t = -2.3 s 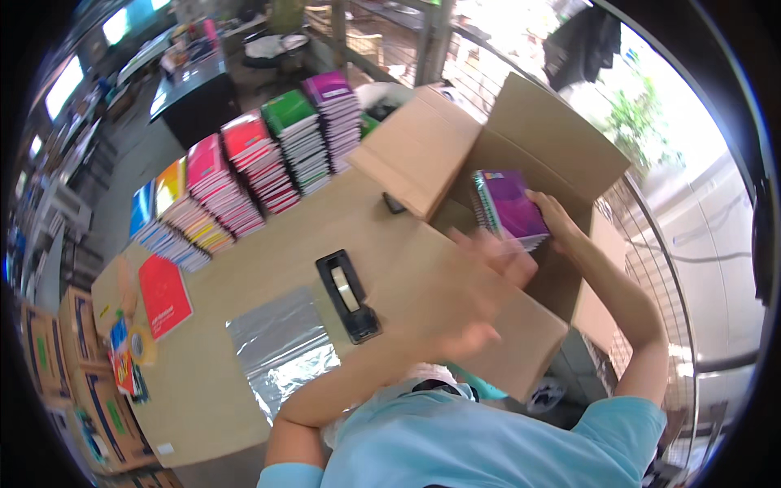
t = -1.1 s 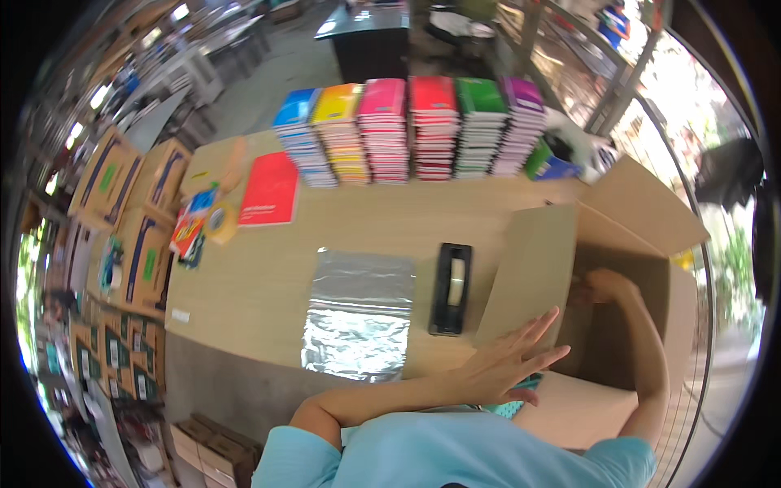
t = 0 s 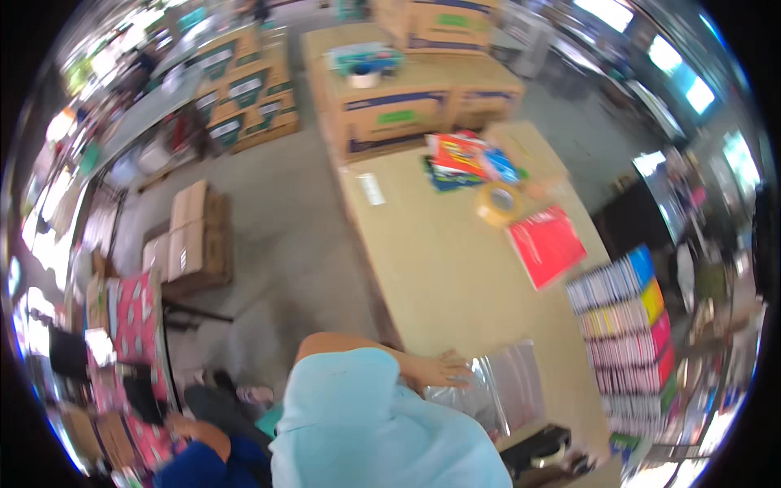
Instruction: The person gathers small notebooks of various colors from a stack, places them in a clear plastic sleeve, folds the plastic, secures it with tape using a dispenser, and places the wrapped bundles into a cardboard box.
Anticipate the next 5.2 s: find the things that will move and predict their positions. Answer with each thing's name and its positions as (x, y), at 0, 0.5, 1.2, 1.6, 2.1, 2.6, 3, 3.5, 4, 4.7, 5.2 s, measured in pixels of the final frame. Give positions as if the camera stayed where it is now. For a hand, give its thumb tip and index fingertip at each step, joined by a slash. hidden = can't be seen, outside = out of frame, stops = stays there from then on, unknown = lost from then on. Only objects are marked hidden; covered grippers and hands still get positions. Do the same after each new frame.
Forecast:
stack of small multicolored spiral notebooks: (641, 266) (641, 266) (627, 248) (640, 236) (623, 281) (635, 291) (617, 334) (613, 340) (614, 344) (620, 339) (617, 351)
left hand: (417, 397)/(469, 386) (621, 261)/(615, 248) (620, 245)/(614, 236) (644, 230)/(641, 236) (624, 271)/(622, 272) (634, 271)/(637, 279) (618, 321)/(618, 320) (614, 331)/(615, 326) (612, 336)/(613, 334) (620, 326)/(620, 324) (619, 347)/(618, 342)
right hand: (477, 443)/(501, 427) (594, 400)/(610, 389) (636, 255)/(644, 259) (664, 265)/(663, 271) (655, 296)/(659, 300) (664, 311)/(670, 314) (663, 369)/(664, 373) (661, 367)/(669, 371) (651, 346)/(654, 359) (639, 353)/(645, 353) (667, 411)/(677, 401)

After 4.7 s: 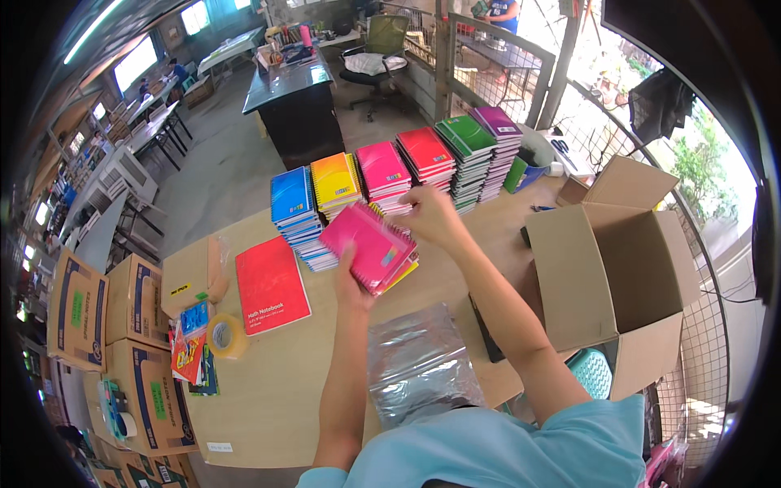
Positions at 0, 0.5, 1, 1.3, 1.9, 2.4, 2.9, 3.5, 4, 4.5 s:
stack of small multicolored spiral notebooks: (369, 248) (388, 245) (403, 255) (398, 266) (391, 341) (454, 424) (425, 369) (420, 367) (421, 372) (423, 374)
left hand: (353, 247)/(357, 233) (384, 238)/(384, 229) (392, 259)/(388, 247) (394, 267)/(389, 254) (368, 346)/(381, 321) (435, 434)/(468, 428) (439, 390)/(405, 351) (436, 384)/(399, 353) (433, 387)/(402, 360) (425, 384)/(409, 363)
right hand: (403, 203)/(408, 189) (500, 149)/(492, 132) (516, 125)/(531, 126) (540, 125)/(543, 122) (418, 364)/(405, 362) (467, 402)/(434, 389) (433, 395)/(432, 336) (430, 395)/(427, 339) (425, 399)/(425, 346) (423, 401)/(423, 351)

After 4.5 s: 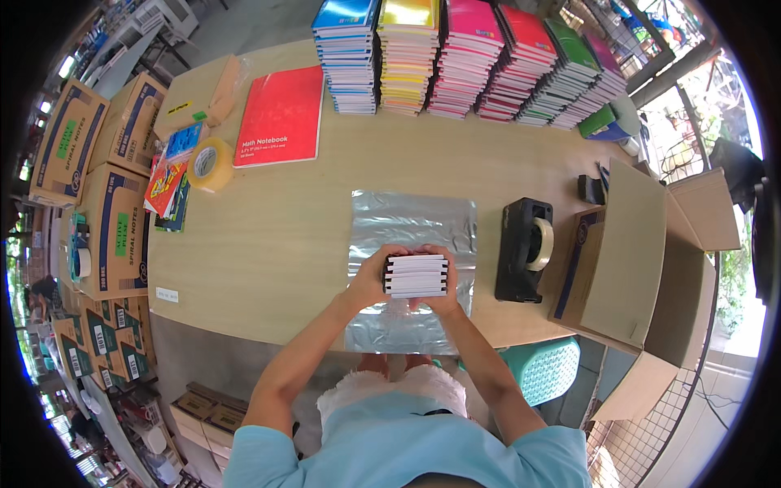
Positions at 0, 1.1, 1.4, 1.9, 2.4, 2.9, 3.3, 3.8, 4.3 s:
stack of small multicolored spiral notebooks: (416, 276) (412, 274) (414, 273) (411, 269) (401, 269) stops
left hand: (412, 288)/(404, 255) (397, 282)/(395, 249) (401, 285)/(399, 250) (363, 300)/(339, 237) (361, 299)/(336, 236) (369, 313)/(368, 283) (371, 311)/(364, 281) (371, 318)/(365, 293) (381, 319)/(382, 309)
right hand: (403, 308)/(426, 247) (402, 302)/(426, 248) (402, 301)/(427, 248) (398, 277)/(409, 242) (385, 279)/(395, 245) (452, 278)/(450, 276) (425, 290)/(433, 276) (443, 297)/(449, 286) (421, 334)/(420, 322)

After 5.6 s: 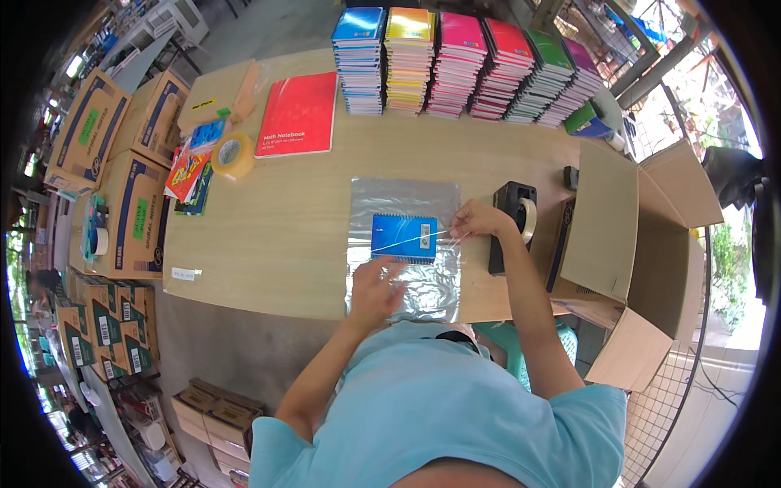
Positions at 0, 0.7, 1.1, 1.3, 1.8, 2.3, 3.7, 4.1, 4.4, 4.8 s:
left hand: (397, 282)/(392, 258) (425, 283)/(424, 251) (424, 283)/(425, 251) (428, 278)/(426, 245) (427, 271)/(414, 239) (426, 271)/(414, 237) (418, 276)/(414, 245) (410, 262)/(405, 234) (417, 260)/(406, 230) (392, 284)/(400, 263)
right hand: (454, 236)/(457, 233) (414, 192)/(414, 188) (413, 191)/(412, 186) (413, 188)/(414, 182) (414, 192)/(409, 188) (413, 204)/(411, 201) (405, 237)/(401, 231) (409, 243)/(406, 240) (406, 246)/(406, 244) (406, 265)/(406, 240)

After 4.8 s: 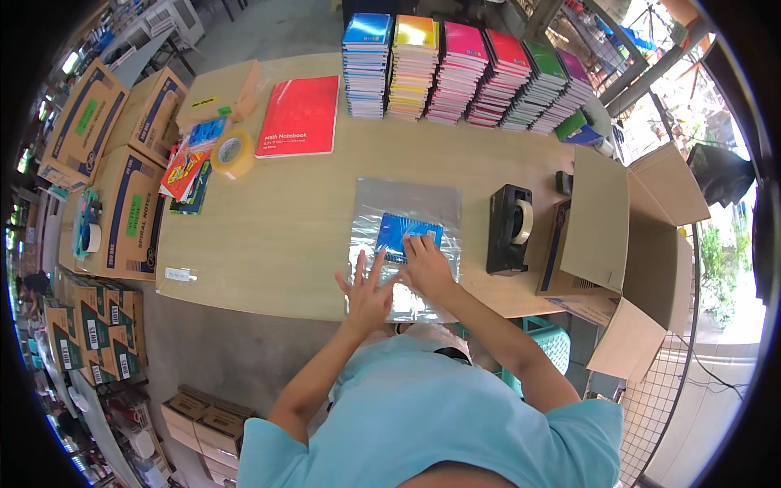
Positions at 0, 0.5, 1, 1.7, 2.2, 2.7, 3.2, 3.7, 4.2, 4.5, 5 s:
left hand: (392, 285)/(400, 263) (393, 266)/(399, 245) (391, 262)/(398, 243) (396, 261)/(402, 241) (385, 250)/(371, 222) (424, 245)/(399, 227) (407, 276)/(375, 245) (398, 291)/(407, 255) (387, 295)/(419, 261) (385, 292)/(420, 261) (415, 219)/(409, 189)
right hand: (406, 265)/(406, 241) (438, 275)/(441, 259) (518, 259)/(518, 262) (410, 245)/(434, 222) (430, 253)/(439, 207) (417, 235)/(418, 201) (420, 266)/(442, 221) (451, 257)/(442, 245) (435, 253)/(439, 247) (419, 253)/(414, 242) (412, 251)/(435, 184)

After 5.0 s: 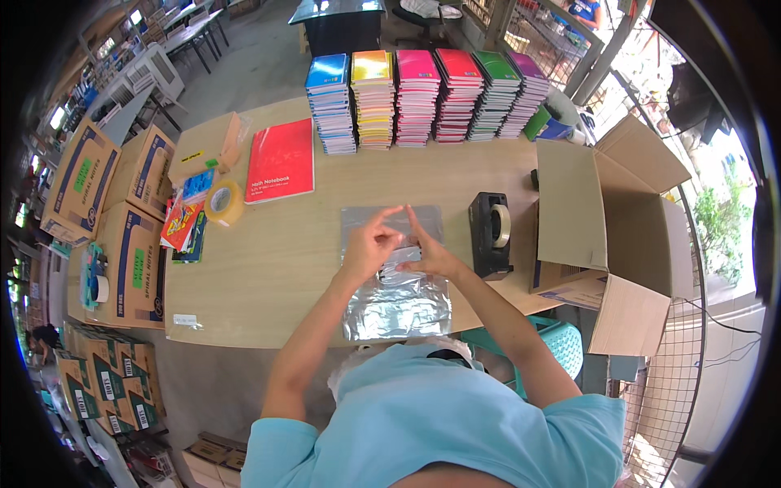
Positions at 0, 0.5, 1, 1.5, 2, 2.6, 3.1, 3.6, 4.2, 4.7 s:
left hand: (395, 239)/(386, 212) (406, 297)/(393, 267) (401, 270)/(395, 270) (395, 268)/(377, 238) (396, 269)/(395, 266) (396, 268)/(396, 266) (399, 271)/(399, 267) (403, 269)/(391, 241) (405, 298)/(381, 258) (371, 293)/(372, 250)
right hand: (399, 269)/(410, 204) (401, 269)/(413, 207) (408, 272)/(419, 217) (403, 260)/(398, 231) (446, 261)/(444, 254) (500, 262)/(501, 264) (430, 265)/(428, 277) (412, 277)/(421, 291) (408, 296)/(416, 251) (454, 277)/(465, 241)

